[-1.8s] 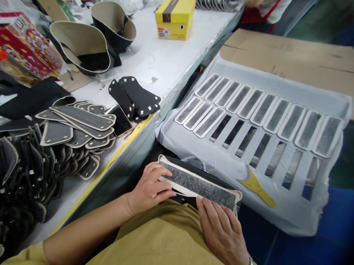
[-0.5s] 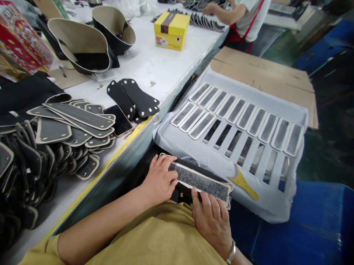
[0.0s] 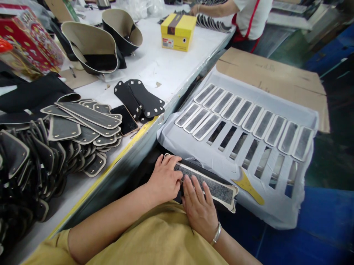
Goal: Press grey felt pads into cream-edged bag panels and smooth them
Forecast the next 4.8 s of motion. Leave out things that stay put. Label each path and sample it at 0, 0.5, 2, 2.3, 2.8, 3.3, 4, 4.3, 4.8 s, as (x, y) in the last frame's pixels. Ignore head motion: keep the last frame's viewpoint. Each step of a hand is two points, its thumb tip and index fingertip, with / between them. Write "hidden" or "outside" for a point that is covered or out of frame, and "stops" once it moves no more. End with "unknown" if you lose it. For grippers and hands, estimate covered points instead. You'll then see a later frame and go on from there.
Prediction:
yellow plastic scraper: (247, 186) (247, 186) (247, 186) (247, 186) (247, 186) (247, 186) (247, 186) (250, 188) (256, 190)
left hand: (179, 181)/(178, 182) (164, 177)/(165, 177) (163, 175)/(162, 168) (163, 176)/(161, 161) (172, 186)/(187, 161) (172, 182)/(190, 160) (194, 197)/(201, 171) (193, 202)/(201, 171) (228, 218)/(232, 186)
right hand: (186, 198)/(182, 183) (181, 196)/(179, 181) (185, 203)/(185, 185) (208, 218)/(209, 196) (186, 191)/(194, 167) (188, 191)/(195, 168) (200, 202)/(203, 174) (211, 177)/(209, 158) (261, 197)/(253, 196)

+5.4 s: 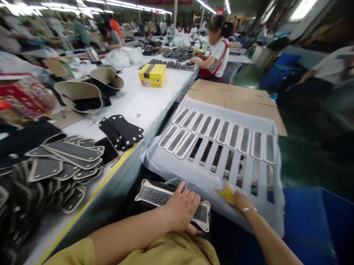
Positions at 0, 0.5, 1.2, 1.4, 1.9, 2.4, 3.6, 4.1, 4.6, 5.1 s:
black bag with cream-edged grey felt pad: (173, 205) (174, 203) (169, 203) (168, 200) (167, 205) (164, 203) (166, 202) (167, 202) (167, 202) (167, 205)
yellow plastic scraper: (228, 195) (242, 192) (218, 217) (221, 210) (220, 222) (211, 219) (214, 214) (214, 213) (213, 215) (211, 232)
left hand: (201, 236)/(199, 199) (163, 214)/(166, 184) (200, 229)/(199, 199) (199, 229)/(203, 198) (198, 235)/(211, 215) (195, 232)/(205, 198) (197, 233)/(201, 198) (197, 231)/(202, 189) (197, 230)/(201, 194) (196, 230)/(201, 204)
right hand: (230, 202)/(233, 198) (237, 194)/(239, 191) (219, 206)/(222, 220) (225, 207)/(222, 216) (226, 212)/(217, 221) (216, 206)/(218, 217) (212, 199)/(216, 207) (211, 198)/(214, 204) (210, 199)/(214, 206) (210, 211)/(213, 220)

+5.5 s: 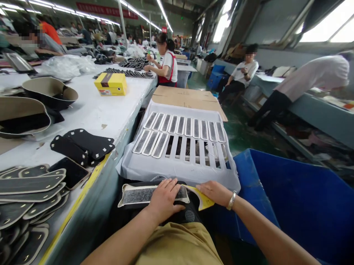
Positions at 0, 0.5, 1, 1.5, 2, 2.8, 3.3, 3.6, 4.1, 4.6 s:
black bag with cream-edged grey felt pad: (154, 196) (156, 197) (146, 196) (144, 199) (142, 198) (144, 199) (147, 200) (148, 199) (152, 195) (157, 198)
yellow plastic scraper: (204, 199) (185, 179) (149, 182) (141, 186) (139, 185) (135, 186) (137, 183) (139, 183) (145, 191) (187, 171)
left hand: (182, 209)/(180, 186) (180, 211)/(178, 188) (109, 188)/(124, 179) (118, 188)/(127, 181) (116, 192)/(124, 179) (112, 189)/(122, 183) (113, 193)/(123, 186) (115, 192)/(123, 185) (123, 187)/(128, 182) (127, 184)/(133, 185)
right hand: (196, 186)/(204, 198) (179, 167)/(183, 177) (139, 173)/(147, 175) (130, 179)/(139, 180) (128, 180)/(135, 180) (118, 186)/(128, 184) (117, 190)/(128, 185) (118, 189)/(129, 185) (127, 186)/(136, 187) (176, 159)/(180, 171)

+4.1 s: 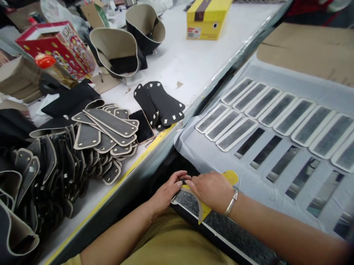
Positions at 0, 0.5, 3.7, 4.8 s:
black bag with cream-edged grey felt pad: (218, 227) (221, 232) (245, 239) (239, 231)
yellow plastic scraper: (205, 203) (320, 251) hidden hidden
left hand: (182, 182)/(187, 174) (188, 182)/(192, 182) outside/(307, 262) outside
right hand: (186, 181)/(193, 184) (302, 209)/(285, 225) unknown

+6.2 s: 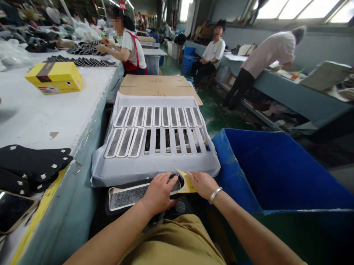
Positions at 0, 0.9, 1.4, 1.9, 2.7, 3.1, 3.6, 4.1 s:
black bag with cream-edged grey felt pad: (145, 196) (144, 192) (145, 193) (146, 193) (151, 192) (151, 192) (153, 192) (156, 193)
yellow plastic scraper: (188, 183) (183, 179) (185, 181) (184, 183) (189, 184) (187, 173) (189, 173) (194, 183)
left hand: (176, 201)/(178, 178) (175, 194)/(173, 167) (176, 194)/(173, 171) (177, 195)/(175, 170) (178, 194)/(174, 170) (178, 195)/(172, 170) (179, 194)/(175, 172) (182, 196)/(180, 175)
right hand: (188, 172)/(190, 182) (181, 167)/(185, 173) (181, 169)/(184, 173) (182, 171)/(185, 176) (185, 172)/(188, 176) (177, 168)/(181, 167) (179, 169)/(182, 168) (185, 174)/(188, 174)

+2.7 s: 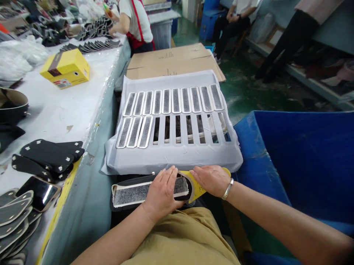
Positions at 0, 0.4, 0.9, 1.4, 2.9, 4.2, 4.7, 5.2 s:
yellow plastic scraper: (196, 185) (195, 172) (197, 172) (203, 184) (191, 165) (188, 161) (188, 166) (182, 164)
left hand: (182, 197)/(179, 169) (182, 197)/(177, 169) (184, 196)/(180, 170) (187, 198)/(186, 174) (182, 200)/(179, 175) stops
right hand: (192, 172)/(197, 175) (182, 166)/(189, 164) (184, 167)/(189, 165) (192, 173)/(197, 173) (182, 159)/(181, 160) (179, 167)/(181, 162) (179, 176)/(180, 171) (181, 176)/(177, 170)

